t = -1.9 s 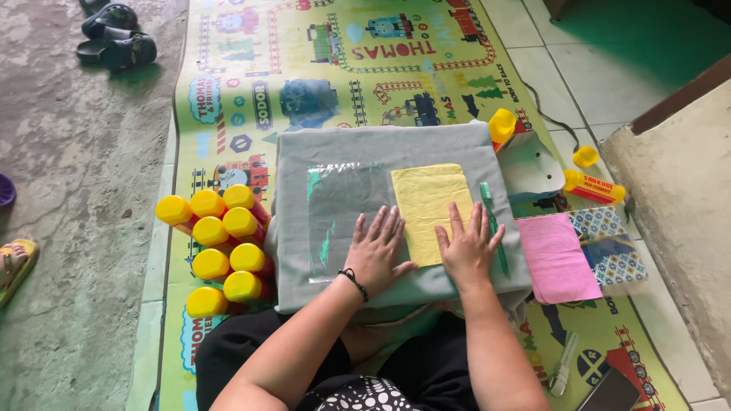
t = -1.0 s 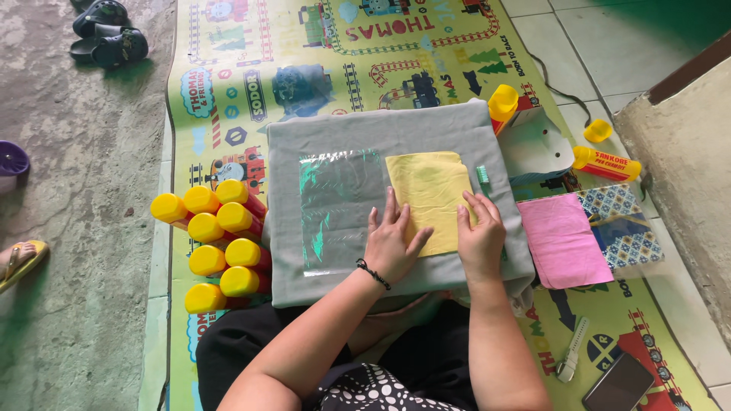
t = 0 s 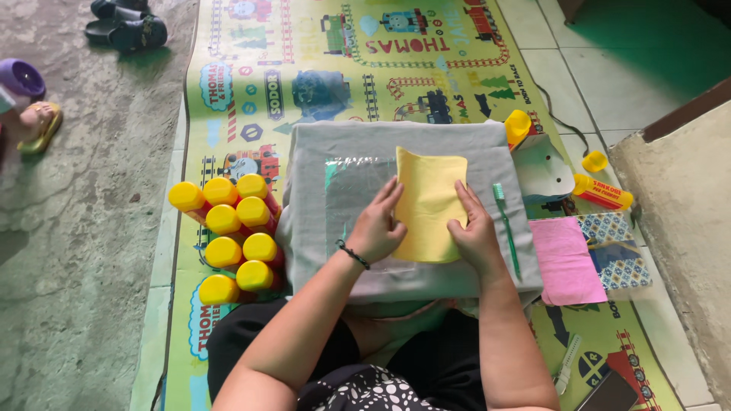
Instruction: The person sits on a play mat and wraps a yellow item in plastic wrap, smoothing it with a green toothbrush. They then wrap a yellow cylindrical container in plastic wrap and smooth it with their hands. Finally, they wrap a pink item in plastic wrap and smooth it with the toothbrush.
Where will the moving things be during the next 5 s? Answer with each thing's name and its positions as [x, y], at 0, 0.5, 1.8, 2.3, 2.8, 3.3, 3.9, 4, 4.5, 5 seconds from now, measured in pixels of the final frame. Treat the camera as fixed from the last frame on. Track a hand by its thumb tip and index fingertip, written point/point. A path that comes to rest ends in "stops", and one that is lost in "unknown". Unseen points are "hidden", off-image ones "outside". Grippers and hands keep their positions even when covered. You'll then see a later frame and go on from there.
yellow chamois cloth: [431, 207] [370, 209] [398, 205] [406, 207] stops
clear plastic sheet: [356, 205] [356, 205] [398, 212] stops
green toothbrush: [507, 229] [507, 229] [507, 229] [505, 213] [478, 191] [440, 181] [407, 217] [417, 213] [437, 193] [395, 197]
left hand: [398, 231]/[402, 186] [339, 235]/[341, 193] [396, 239]/[376, 205] [402, 233]/[382, 194] unknown
right hand: [456, 227]/[457, 183] [402, 229]/[398, 187] [399, 233]/[416, 204] [490, 228]/[496, 214] [476, 220]/[475, 198] [444, 216]/[443, 194] [420, 245]/[410, 226] [430, 244]/[422, 224] [443, 228]/[439, 205] [413, 221]/[405, 204]

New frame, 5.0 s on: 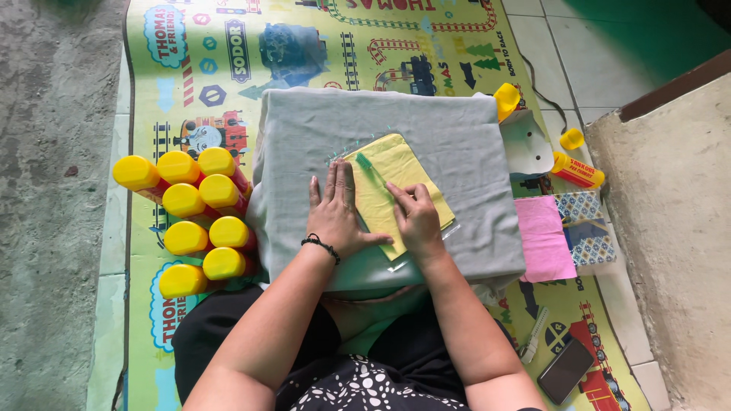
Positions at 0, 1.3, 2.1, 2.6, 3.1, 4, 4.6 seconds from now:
green toothbrush: [382, 180] [418, 195] [383, 212] [437, 200] [393, 220] [425, 214] [439, 216]
left hand: [393, 242]/[348, 165] [394, 249]/[351, 165] [380, 225]/[361, 175] [380, 224]/[360, 175] [373, 215]/[362, 175] [389, 236]/[362, 176] unknown
right hand: [396, 203]/[388, 185] [426, 221]/[419, 199] [396, 239]/[387, 217] [442, 226]/[436, 205] [402, 247]/[394, 225] [430, 246]/[424, 222] [444, 242]/[439, 220]

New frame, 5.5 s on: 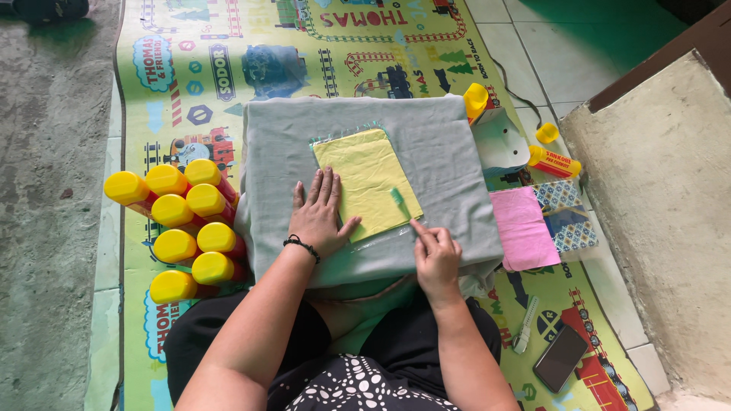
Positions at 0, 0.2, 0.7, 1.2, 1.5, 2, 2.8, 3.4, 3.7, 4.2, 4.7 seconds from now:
yellow chamois cloth: [368, 184] [368, 184] [367, 185] [367, 185] [369, 185] [372, 190] [375, 196] stops
clear plastic sheet: [368, 186] [368, 186] [367, 187] [367, 187] [369, 187] [372, 193] [375, 197] stops
green toothbrush: [409, 215] [423, 212] [385, 229] [432, 212] [377, 228] [425, 210] [420, 206] [415, 201] [403, 198] [385, 197] [425, 186]
left hand: [359, 222]/[337, 178] [359, 221]/[336, 178] [360, 222]/[336, 178] [365, 229]/[337, 178] [368, 237]/[339, 178] [367, 244]/[343, 182] [367, 248]/[347, 184] [359, 227]/[346, 184] stops
right hand: [419, 244]/[411, 222] [432, 240]/[426, 219] [400, 257]/[391, 235] [437, 242]/[433, 220] [394, 254]/[386, 238] [435, 237]/[431, 220] [426, 232]/[424, 214] [427, 226]/[423, 210] [414, 228]/[408, 209] [399, 222]/[392, 203] [434, 213]/[431, 194]

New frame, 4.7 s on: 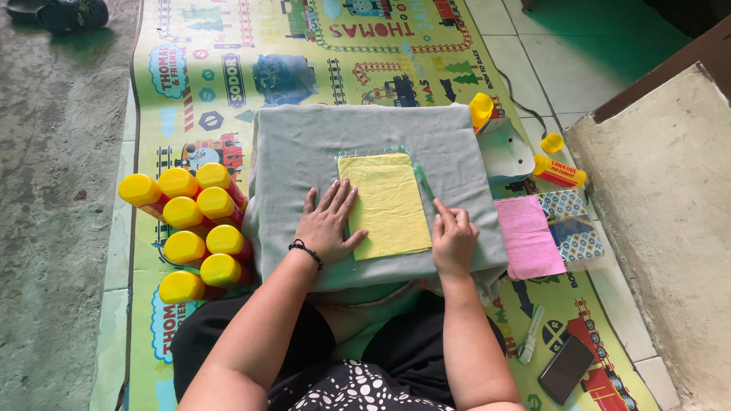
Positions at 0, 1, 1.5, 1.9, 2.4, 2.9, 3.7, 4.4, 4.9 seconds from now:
yellow chamois cloth: [384, 205] [377, 221] [375, 217] [373, 216] [375, 217] [374, 226] stops
clear plastic sheet: [384, 205] [377, 219] [375, 214] [373, 213] [375, 215] [374, 224] stops
green toothbrush: [431, 193] [449, 208] stops
left hand: [366, 235]/[355, 188] [362, 269]/[361, 261] [360, 241]/[359, 214] [382, 281]/[380, 244] [377, 277]/[375, 241] [364, 282]/[365, 250] [344, 242]/[339, 231] [356, 261]/[363, 234] [354, 256]/[360, 232]
right hand: [440, 219]/[437, 200] [404, 268]/[401, 257] [397, 235]/[402, 237] [393, 232]/[401, 219] [381, 271]/[386, 236] [380, 284]/[386, 246] [402, 243]/[400, 236] [396, 240]/[398, 226] [382, 254]/[373, 231]

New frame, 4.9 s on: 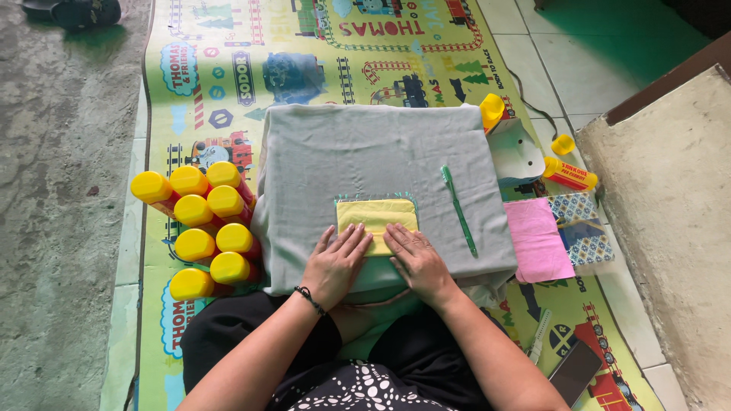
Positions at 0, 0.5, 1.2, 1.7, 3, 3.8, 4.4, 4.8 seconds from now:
yellow chamois cloth: [377, 226] [377, 224] [385, 212] [385, 212] [392, 206] [403, 214] stops
clear plastic sheet: [377, 224] [377, 222] [385, 211] [385, 212] [391, 206] [403, 214] stops
yellow tube container with red label: [491, 114] [491, 114] [491, 114] [491, 114] [491, 114] [491, 114] [498, 117] [460, 126]
yellow container cap: [493, 105] [493, 105] [493, 105] [493, 105] [493, 105] [493, 105] [504, 109] [427, 144]
left hand: [363, 259]/[369, 235] [366, 247]/[360, 226] [368, 204]/[356, 180] [372, 240]/[372, 204] [460, 257]/[438, 194] [484, 123]/[506, 90] [495, 129]/[505, 95] [425, 164]/[423, 129]
right hand: [391, 257]/[382, 234] [402, 252]/[397, 237] [402, 213]/[414, 200] [367, 240]/[373, 207] [441, 170]/[458, 137] [472, 127]/[507, 101] [489, 132]/[510, 101] [444, 148]/[444, 125]

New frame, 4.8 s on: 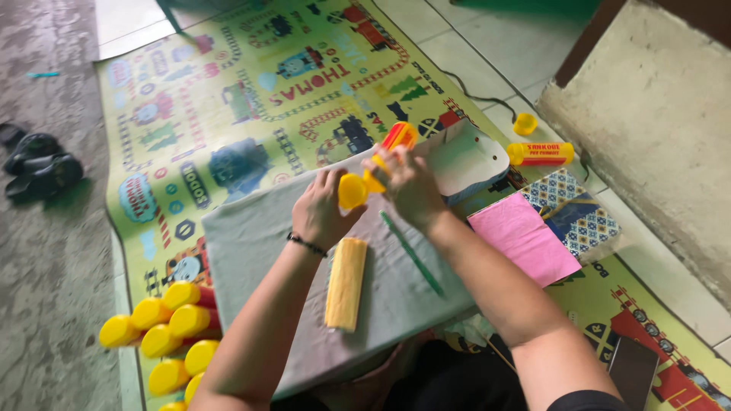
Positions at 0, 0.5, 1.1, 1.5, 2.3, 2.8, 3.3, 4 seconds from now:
yellow chamois cloth: [346, 283] [346, 283] [339, 250] [348, 251] [349, 266] [349, 252] [358, 253] [345, 264]
clear plastic sheet: [346, 283] [346, 283] [339, 250] [348, 251] [349, 266] [349, 252] [358, 253] [345, 264]
yellow tube container with red label: [389, 154] [268, 235] [275, 230] [303, 224] [280, 229] [274, 236] stops
yellow container cap: [353, 191] [267, 299] [248, 310] [231, 320] stops
left hand: [362, 211]/[345, 174] [284, 309]/[257, 275] [270, 320]/[245, 265] [302, 281]/[316, 240] [290, 269]/[271, 242] [296, 276]/[276, 244] [326, 280]/[291, 235] [328, 312]/[301, 238]
right hand: [382, 183]/[367, 162] [279, 270]/[260, 278] [316, 266]/[316, 228] [335, 273]/[340, 236] [291, 281]/[274, 253] [339, 268]/[343, 234] [354, 268]/[356, 242] [352, 269]/[340, 250]

